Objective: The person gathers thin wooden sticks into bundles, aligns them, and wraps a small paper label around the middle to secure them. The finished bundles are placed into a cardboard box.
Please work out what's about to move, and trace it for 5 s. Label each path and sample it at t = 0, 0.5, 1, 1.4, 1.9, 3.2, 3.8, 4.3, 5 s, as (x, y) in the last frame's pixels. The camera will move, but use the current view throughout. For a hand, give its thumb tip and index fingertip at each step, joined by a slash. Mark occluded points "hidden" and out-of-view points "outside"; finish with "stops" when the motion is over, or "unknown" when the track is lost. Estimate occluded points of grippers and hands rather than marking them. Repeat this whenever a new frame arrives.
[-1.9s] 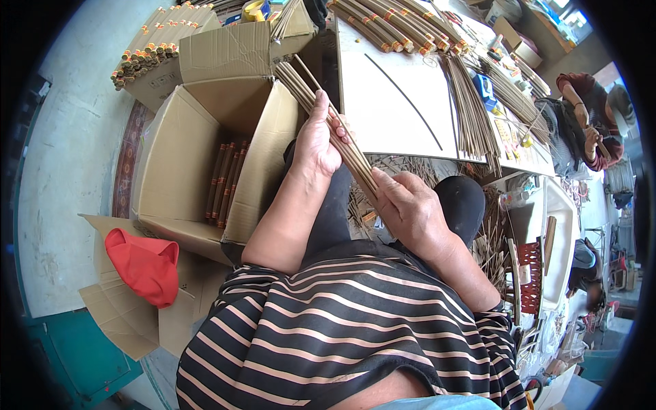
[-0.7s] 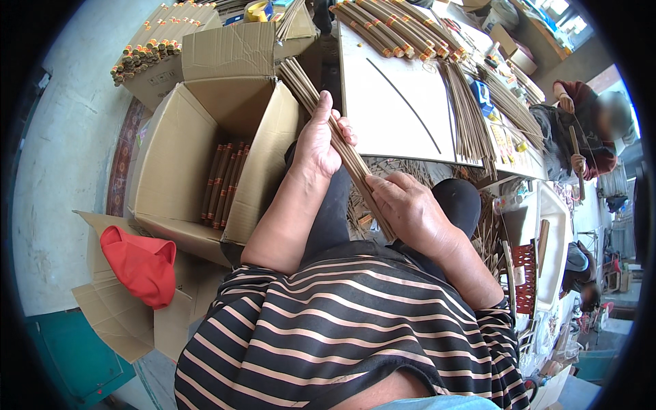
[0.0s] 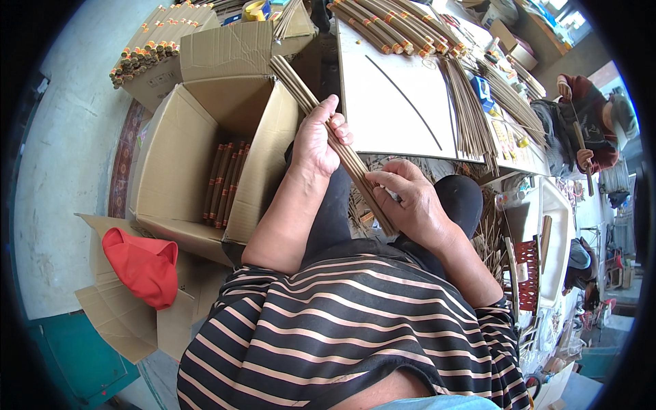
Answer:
bundle of thin wooden sticks: (337, 141) (341, 139) (336, 135) (341, 131) (340, 133) (359, 149) (347, 134) (355, 134) hidden
single bent wooden stick: (408, 98) (408, 98) (408, 98) (408, 98) (408, 98) (408, 98) (402, 93) (457, 96) hidden
left hand: (330, 95)/(327, 115) (348, 97)/(341, 112) (334, 84)/(329, 105) (340, 80)/(334, 102) (330, 75)/(326, 93) (357, 99)/(353, 120) (334, 89)/(334, 109) (345, 92)/(342, 110) unknown
right hand: (377, 192)/(374, 173) (351, 205)/(359, 205) (359, 194)/(371, 192) (352, 204)/(363, 204) (358, 205)/(366, 204) (357, 201)/(370, 207) (428, 136)/(436, 137) (458, 135)/(461, 137) (472, 139)/(477, 143)

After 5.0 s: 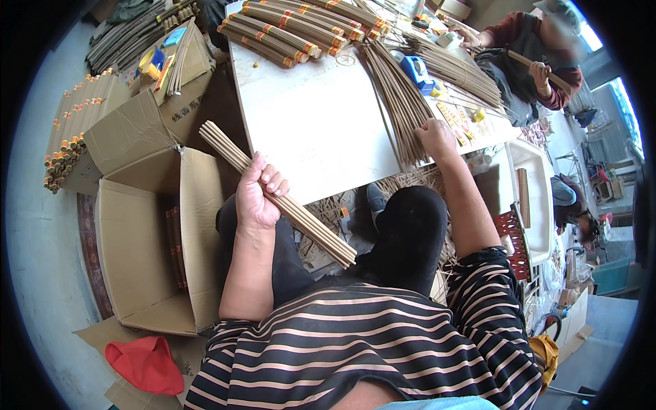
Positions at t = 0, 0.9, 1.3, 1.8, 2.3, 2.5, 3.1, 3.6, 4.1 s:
bundle of thin wooden sticks: hidden (282, 207) (285, 204) (299, 202) (290, 200) (286, 197) (286, 200) (292, 208) (285, 228)
single straight wooden stick: hidden hidden hidden hidden hidden hidden (403, 85) (319, 156) (283, 212)
right hand: (417, 130)/(424, 133) (425, 136)/(428, 137) (438, 121)/(439, 122) (508, 284)/(510, 282) (436, 151)/(438, 150) (420, 134)/(426, 135) (423, 127)/(427, 131) (379, 235)/(376, 217) (353, 273)/(345, 258)

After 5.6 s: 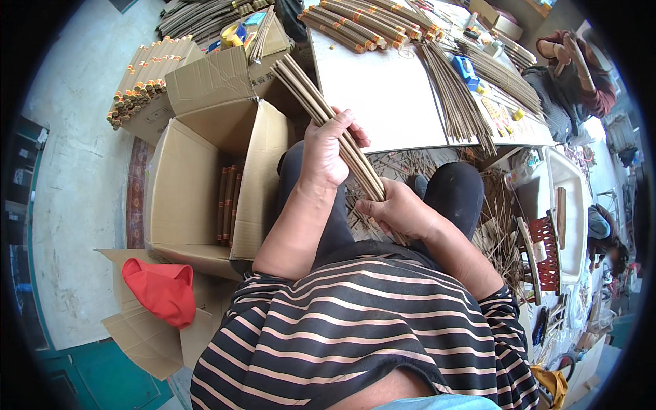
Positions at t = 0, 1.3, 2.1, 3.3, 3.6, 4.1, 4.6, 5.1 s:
bundle of thin wooden sticks: (345, 145) (380, 67) (373, 61) (362, 131) (354, 130) (354, 131) (354, 121) (359, 78)
left hand: (350, 111)/(344, 113) (413, 43)/(398, 44) (400, 25)/(383, 29) (341, 45)/(334, 66) (329, 44)/(324, 64) (328, 44)/(323, 62) (354, 59)/(349, 66) (400, 49)/(389, 46)
right hand: (357, 205)/(369, 204) (364, 99)/(366, 88) (363, 102)/(369, 97) (362, 185)/(372, 184) (362, 184)/(369, 184) (357, 189)/(368, 190) (355, 179)/(362, 180) (353, 115)/(356, 102)

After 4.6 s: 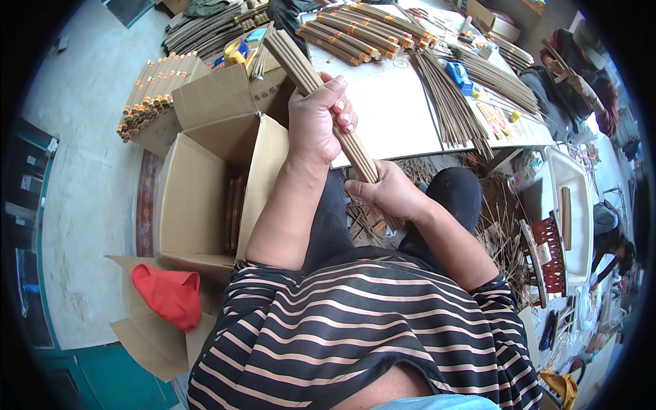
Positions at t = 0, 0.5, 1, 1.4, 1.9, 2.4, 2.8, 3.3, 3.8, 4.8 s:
bundle of thin wooden sticks: (343, 131) (345, 91) (355, 91) (343, 89) (367, 82) (373, 86) (359, 67) (359, 51) (412, 179) (431, 151)
left hand: (339, 73)/(335, 80) (378, 61)/(368, 59) (380, 74)/(366, 80) (377, 75)/(364, 79) (393, 79)/(380, 80) (393, 78)/(380, 84) (388, 68)/(374, 72) (393, 92)/(385, 91) (411, 217)/(408, 209) (409, 182)/(401, 167)
right hand: (348, 186)/(356, 187) (344, 125)/(348, 113) (345, 118)/(351, 105) (343, 120)/(345, 106) (357, 128)/(362, 122) (359, 127)/(362, 118) (357, 135)/(360, 131) (392, 155)/(390, 151) (448, 120)/(448, 146) (438, 120)/(442, 136)

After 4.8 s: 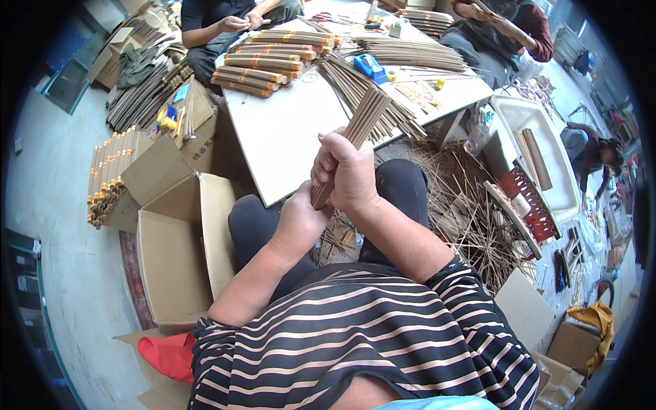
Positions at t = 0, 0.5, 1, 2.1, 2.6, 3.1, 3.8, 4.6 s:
bundle of thin wooden sticks: (336, 164) (304, 183) (304, 178) (299, 167) (291, 158) (315, 218) (306, 224) (309, 221)
orange and red paper label: (412, 97) (412, 97) (411, 101) (399, 85) (316, 154) (319, 241) (311, 226) (312, 225)
left hand: (331, 200)/(320, 188) (318, 203)/(309, 205) (321, 197)/(312, 198) (320, 183)/(315, 182) (314, 190)/(309, 185) (320, 247)/(319, 239) (322, 242)/(324, 231) (328, 241)/(325, 232)
right hand: (323, 135)/(334, 148) (406, 73)/(410, 78) (409, 104)/(417, 105) (398, 82)/(397, 84) (324, 147)/(325, 144) (330, 255)/(320, 236) (313, 227)/(320, 226) (304, 227)/(318, 233)

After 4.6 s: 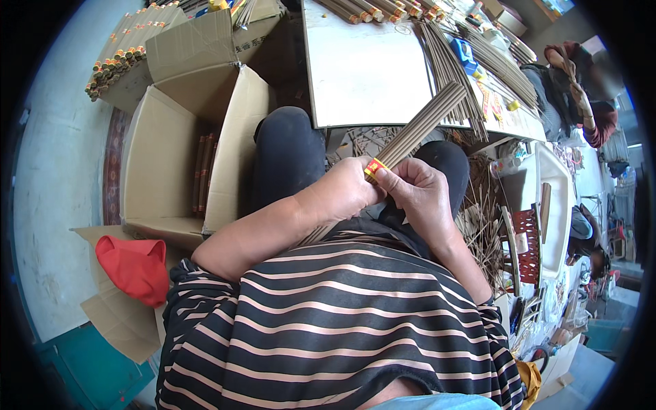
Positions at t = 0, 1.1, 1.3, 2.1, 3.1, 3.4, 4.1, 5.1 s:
bundle of thin wooden sticks: (379, 164) (394, 167) (396, 169) (389, 163) (401, 183) (411, 191) (404, 182) (411, 173)
orange and red paper label: (374, 169) (389, 179) (390, 181) (385, 173) (395, 193) (397, 197) (373, 197) (379, 189)
left hand: (388, 194)/(384, 183) (382, 162)/(386, 192) (383, 163)/(388, 192) (379, 164)/(381, 177) (393, 178)/(371, 146) (398, 180)/(380, 155) (372, 181)/(378, 201) (384, 183)/(389, 181)
right hand: (380, 169)/(386, 182) (391, 178)/(391, 193) (391, 180)/(394, 195) (385, 180)/(390, 185) (402, 199)/(385, 178) (410, 213)/(390, 182) (389, 221)/(381, 190) (390, 200)/(380, 181)

